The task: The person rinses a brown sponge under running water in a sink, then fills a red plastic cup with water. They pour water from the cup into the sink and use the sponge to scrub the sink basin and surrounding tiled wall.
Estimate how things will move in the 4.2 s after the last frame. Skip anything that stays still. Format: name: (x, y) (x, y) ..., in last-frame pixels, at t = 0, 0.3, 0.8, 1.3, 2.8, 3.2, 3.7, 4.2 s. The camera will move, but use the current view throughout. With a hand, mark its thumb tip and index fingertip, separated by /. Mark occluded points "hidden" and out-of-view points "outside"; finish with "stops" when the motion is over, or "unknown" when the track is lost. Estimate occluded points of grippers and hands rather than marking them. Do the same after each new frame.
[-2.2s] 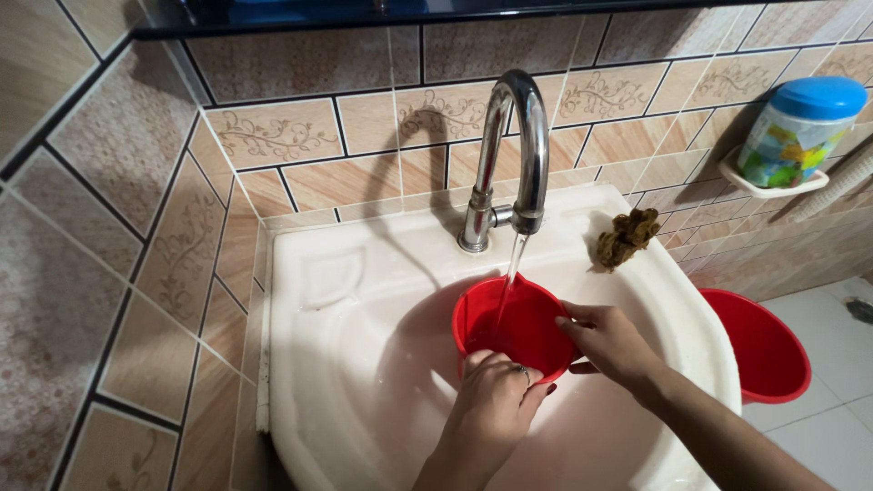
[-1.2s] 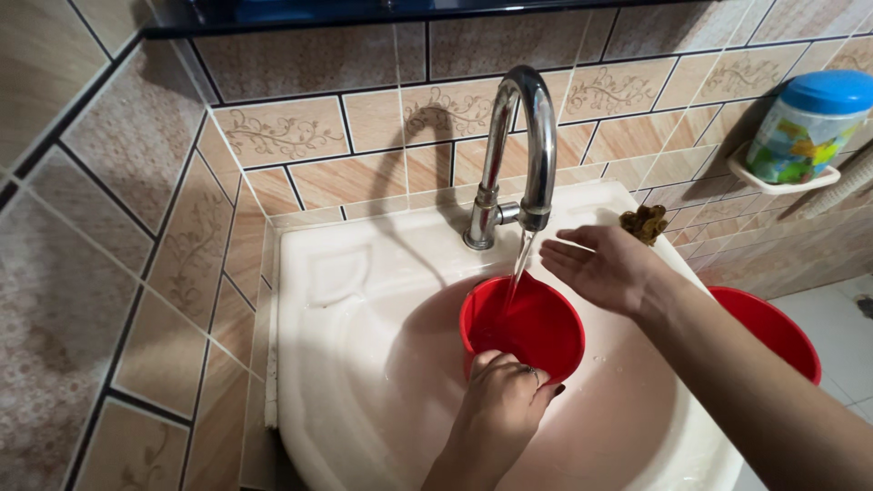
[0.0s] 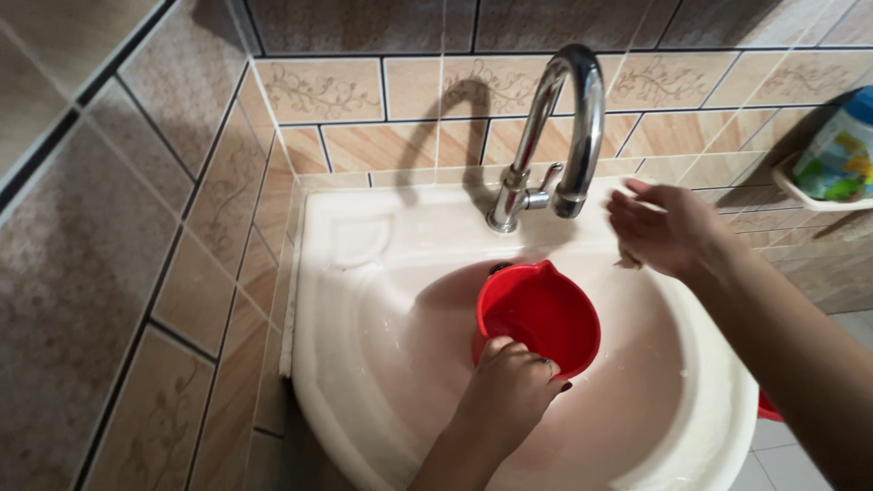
red plastic cup: (539, 322) (543, 329) (555, 359) (543, 350) (559, 359) (560, 358) (571, 360) (562, 361)
brown scrubbing sponge: (629, 258) (629, 258) (643, 242) (651, 251) (611, 219) (608, 224) (607, 213) (614, 208)
left hand: (563, 386)/(548, 389) (539, 392)/(540, 398) (532, 439)/(548, 431) (534, 423)/(540, 421) (581, 444)/(558, 427) (585, 442)/(557, 427) (592, 438)/(553, 423) (575, 441)/(532, 421)
right hand: (645, 192)/(626, 181) (722, 232)/(732, 212) (648, 216)/(658, 188) (629, 229)/(634, 218) (619, 218)/(609, 201) (591, 223)/(581, 207) (590, 216)/(583, 198) (608, 223)/(600, 203)

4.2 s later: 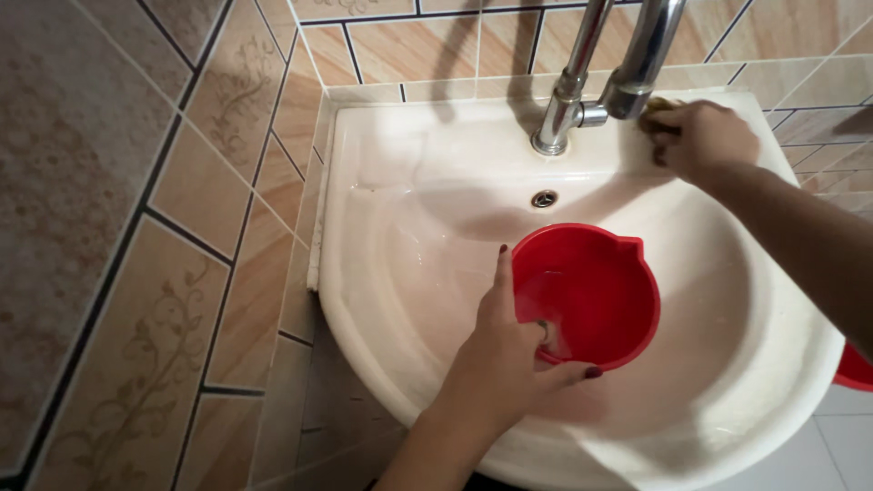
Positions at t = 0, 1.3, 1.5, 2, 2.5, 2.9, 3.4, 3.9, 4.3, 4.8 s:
red plastic cup: (584, 297) (590, 299) (593, 301) (588, 296) (557, 283) (532, 272) (547, 280) (554, 285) stops
brown scrubbing sponge: (662, 125) (403, 205) (396, 153) (410, 146) (410, 146) (410, 146) (410, 146) (410, 146) (402, 139) (439, 126)
left hand: (592, 378)/(547, 357) (590, 384)/(556, 355) (592, 386)/(554, 360) (584, 389)/(552, 356) (552, 340)/(538, 329) (526, 325)/(515, 331) (532, 331)/(525, 328) (538, 342)/(531, 332) (537, 344)/(532, 335) (528, 341)/(531, 336)
right hand: (655, 149)/(647, 125) (424, 208)/(402, 202) (405, 162)/(393, 158) (479, 177)/(472, 168) (557, 281)/(543, 293) (501, 286)/(510, 284) (329, 128)/(348, 153) (365, 99)/(381, 127) (409, 135)/(404, 110) (438, 134)/(434, 122)

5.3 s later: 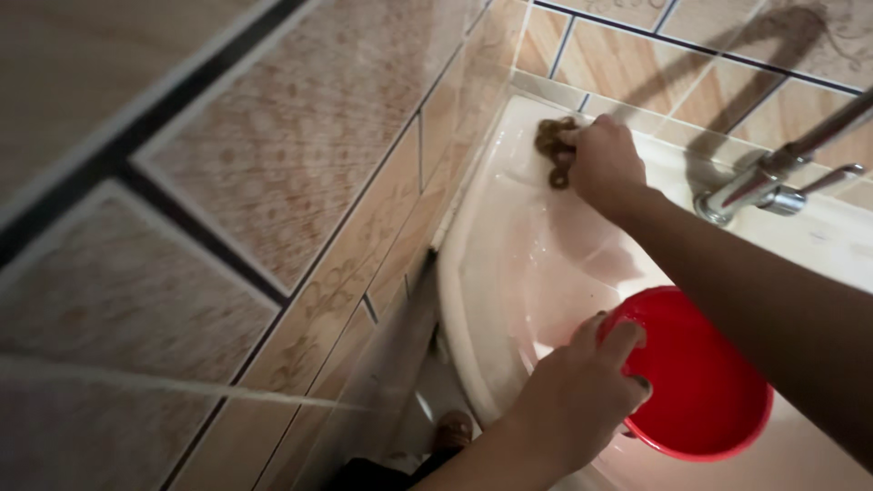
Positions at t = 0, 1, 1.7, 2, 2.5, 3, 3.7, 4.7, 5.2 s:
red plastic cup: (686, 374) (691, 388) (659, 389) (648, 392) (661, 385) (656, 400) (672, 387) (663, 388) (655, 389)
brown scrubbing sponge: (558, 147) (576, 162) (566, 178) (612, 152) (560, 166) (591, 159) (507, 136) (537, 189) (522, 176)
left hand: (622, 404)/(626, 402) (623, 410)/(625, 408) (600, 412)/(601, 411) (613, 407)/(600, 408) (606, 406)/(599, 402) (618, 414)/(595, 412) (606, 410)/(605, 408) (598, 409)/(606, 407) (592, 412)/(606, 404)
right hand: (554, 158)/(547, 145) (572, 181)/(570, 160) (577, 190)/(574, 175) (617, 152)/(627, 146) (563, 183)/(559, 168) (581, 176)/(576, 167) (519, 152)/(511, 136) (559, 210)/(547, 180) (545, 182)/(534, 165)

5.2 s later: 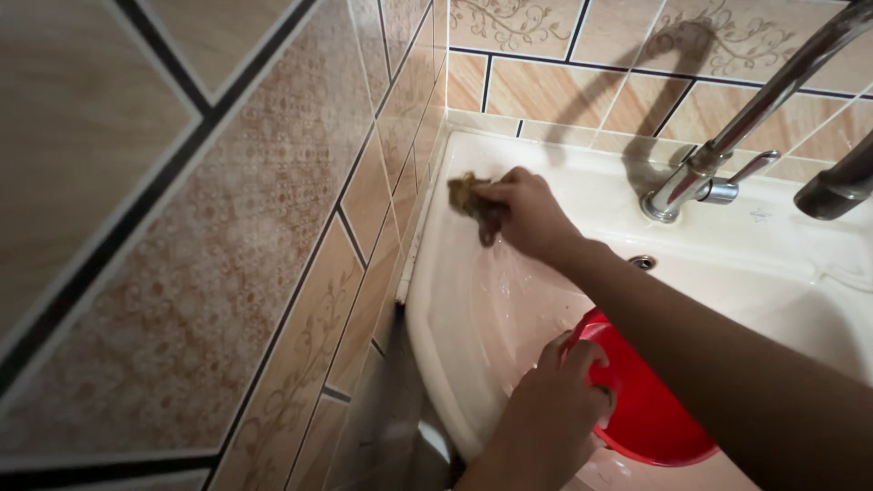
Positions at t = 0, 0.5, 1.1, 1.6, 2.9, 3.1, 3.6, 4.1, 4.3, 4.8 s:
red plastic cup: (644, 393) (647, 399) (648, 385) (639, 378) (630, 369) (637, 379) (623, 380) (604, 397) (615, 390) (621, 386)
brown scrubbing sponge: (475, 203) (463, 208) (434, 242) (410, 294) (411, 315) (431, 242) (434, 253) (476, 191) (491, 187) (504, 173)
left hand: (589, 428)/(601, 418) (590, 437)/(605, 426) (577, 435)/(593, 411) (581, 433)/(587, 408) (589, 434)/(587, 424) (582, 437)/(578, 428) (567, 421)/(585, 357) (562, 434)/(556, 430) (567, 445)/(561, 429) (573, 442)/(570, 430)
right hand: (498, 203)/(484, 190) (477, 226)/(458, 209) (447, 260)/(429, 244) (431, 300)/(411, 289) (431, 321)/(406, 311) (445, 262)/(420, 247) (461, 279)/(437, 252) (498, 228)/(492, 211) (513, 223)/(507, 206) (517, 213)/(509, 189)

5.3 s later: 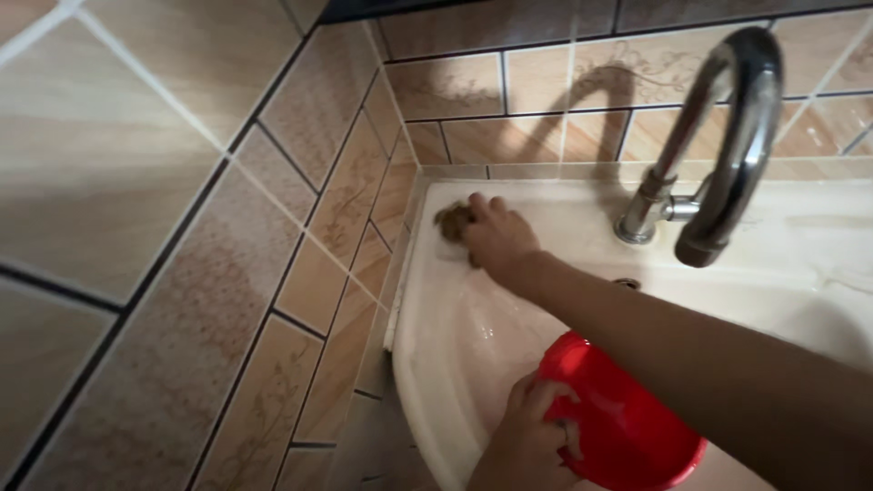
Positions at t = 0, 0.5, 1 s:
brown scrubbing sponge: (456, 225) (439, 262) (436, 213)
right hand: (477, 254)/(463, 235) (467, 285)/(439, 269) (449, 223)/(434, 209)

